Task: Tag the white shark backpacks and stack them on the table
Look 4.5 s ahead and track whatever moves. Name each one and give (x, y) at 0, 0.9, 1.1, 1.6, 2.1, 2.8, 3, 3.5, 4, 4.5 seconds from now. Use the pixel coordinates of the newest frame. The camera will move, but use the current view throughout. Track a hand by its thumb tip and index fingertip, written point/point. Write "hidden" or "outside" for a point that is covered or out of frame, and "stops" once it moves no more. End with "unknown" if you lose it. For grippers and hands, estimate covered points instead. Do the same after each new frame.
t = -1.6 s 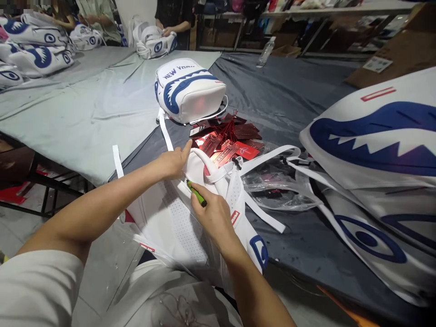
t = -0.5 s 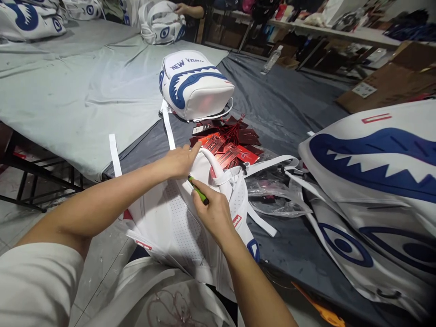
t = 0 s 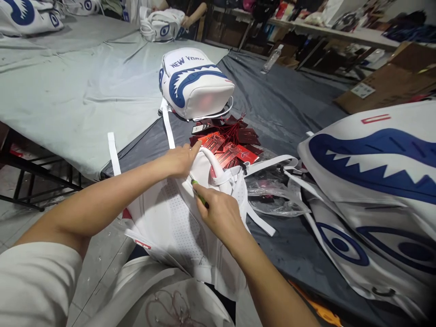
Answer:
white shark backpack: (191, 223) (188, 222) (184, 220) (174, 212) (176, 209) (180, 214) (180, 216) (184, 220) (183, 217) (177, 217)
green pen-shaped tool: (200, 193) (196, 190) (196, 191) (317, 230) hidden hidden hidden hidden hidden hidden
small black and pink tag: hidden hidden hidden hidden hidden (258, 224) (233, 226) (202, 186) hidden hidden
left hand: (187, 173)/(200, 142) (187, 172)/(200, 141) (186, 171)/(199, 141) (186, 169)/(196, 140) (187, 169)/(196, 140) (223, 216)/(232, 200) (218, 231)/(229, 233) (177, 176)/(170, 153) (174, 185)/(171, 154) (171, 178)/(167, 154)
right hand: (197, 194)/(191, 186) (196, 193)/(190, 184) (196, 194)/(189, 186) (310, 220)/(300, 208) unknown

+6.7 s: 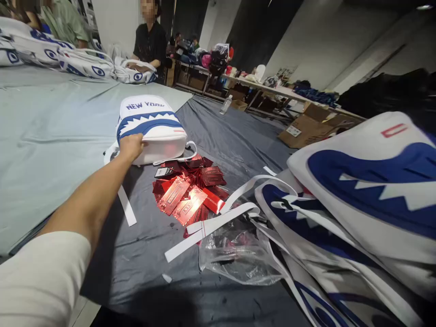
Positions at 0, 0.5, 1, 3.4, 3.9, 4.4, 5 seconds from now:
white shark backpack: (151, 130) outside outside hidden hidden hidden outside

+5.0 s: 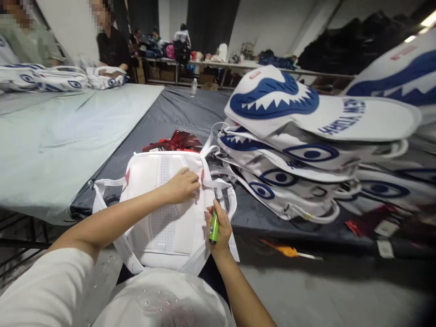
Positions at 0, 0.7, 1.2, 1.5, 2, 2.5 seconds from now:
green pen-shaped tool: (214, 225) (208, 221) (198, 208) (198, 207) (197, 200) (197, 198)
right hand: (210, 216)/(216, 204) (202, 210)/(201, 204) (205, 205)/(196, 195) (207, 202)/(196, 198) (206, 198)/(195, 195) (204, 198)/(195, 195)

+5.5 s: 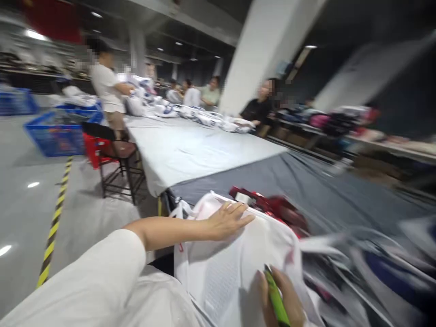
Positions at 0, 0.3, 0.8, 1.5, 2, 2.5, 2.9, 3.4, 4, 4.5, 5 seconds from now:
white shark backpack: (238, 263) (241, 278) (240, 269) (234, 260) (236, 267) (241, 276) (238, 273) (237, 251) (242, 247) (236, 241) (233, 240)
green pen-shaped tool: (275, 298) (299, 326) outside (296, 297) (292, 293) (292, 313) (283, 305) (290, 322) outside outside outside
left hand: (240, 231)/(254, 218) (267, 276)/(278, 269) (272, 279)/(272, 275) (274, 270)/(274, 262) (277, 278)/(271, 269) (288, 262)/(322, 266) (283, 260)/(324, 262) (270, 266)/(321, 274) (277, 285)/(288, 270) (267, 282)/(264, 284) (266, 281)/(264, 284)
right hand: (261, 279)/(270, 271) (280, 288)/(283, 287) (294, 296)/(294, 295) (299, 278)/(308, 276) (294, 274)/(303, 272) (288, 289)/(305, 284) (277, 280)/(281, 275) (284, 296)/(287, 285) (299, 310)/(296, 310) (296, 303)/(288, 305) (295, 297)/(286, 302)

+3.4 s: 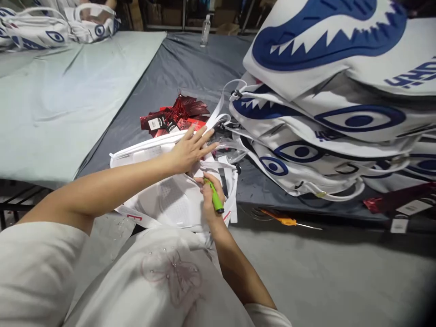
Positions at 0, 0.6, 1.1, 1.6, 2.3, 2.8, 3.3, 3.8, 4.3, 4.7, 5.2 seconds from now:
white shark backpack: (170, 182) (169, 178) (164, 176) (162, 177) (161, 176) (162, 178) (162, 178) (166, 179) (176, 192) (175, 191) (172, 199)
green pen-shaped tool: (214, 195) (229, 192) (227, 187) (225, 185) (221, 176) (224, 178) (225, 177) (218, 171) (221, 177) (223, 175) (236, 184)
left hand: (193, 168)/(217, 145) (201, 179)/(201, 163) (196, 183)/(196, 185) (195, 183)/(195, 184) (200, 185)/(197, 186) (200, 187)/(198, 185) (201, 185)/(198, 184) (199, 187)/(199, 185) (201, 186)/(200, 182) (199, 181)/(196, 181) (196, 187)/(190, 182)
right hand: (205, 185)/(205, 174) (215, 182)/(215, 181) (213, 179)/(211, 183) (210, 177)/(209, 183) (207, 173)/(207, 181) (210, 174)/(210, 181) (210, 173)/(209, 179) (207, 171)/(209, 184) (208, 174)/(211, 179) (209, 173)/(211, 177) (219, 178)/(218, 180)

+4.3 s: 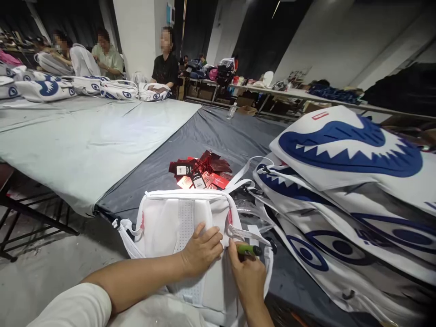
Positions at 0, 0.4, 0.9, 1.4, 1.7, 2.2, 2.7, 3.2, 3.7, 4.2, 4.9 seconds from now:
white shark backpack: (191, 250) (191, 250) (189, 261) (207, 292) (207, 277) (212, 265) (207, 258) (209, 255) (207, 257) stops
green pen-shaped tool: (245, 250) (249, 250) (270, 271) (265, 310) (237, 298) (253, 247) (236, 227) (235, 230) (235, 228) (242, 247) (237, 250)
left hand: (220, 253)/(219, 247) (220, 246)/(216, 245) (219, 256)/(214, 247) (224, 270)/(220, 262) (223, 237)/(248, 208) (223, 229)/(243, 206) (215, 230)/(241, 208) (217, 225)/(240, 207) (222, 230)/(242, 207) (223, 228)/(238, 207) (222, 225)/(238, 206)
right hand: (232, 242)/(232, 247) (234, 242)/(233, 246) (250, 257)/(245, 256) (238, 280)/(232, 264) (225, 276)/(219, 265) (238, 241)/(246, 226) (231, 235)/(235, 213) (234, 235)/(236, 213) (230, 232)/(235, 213) (235, 247)/(232, 241) (232, 250)/(222, 241)

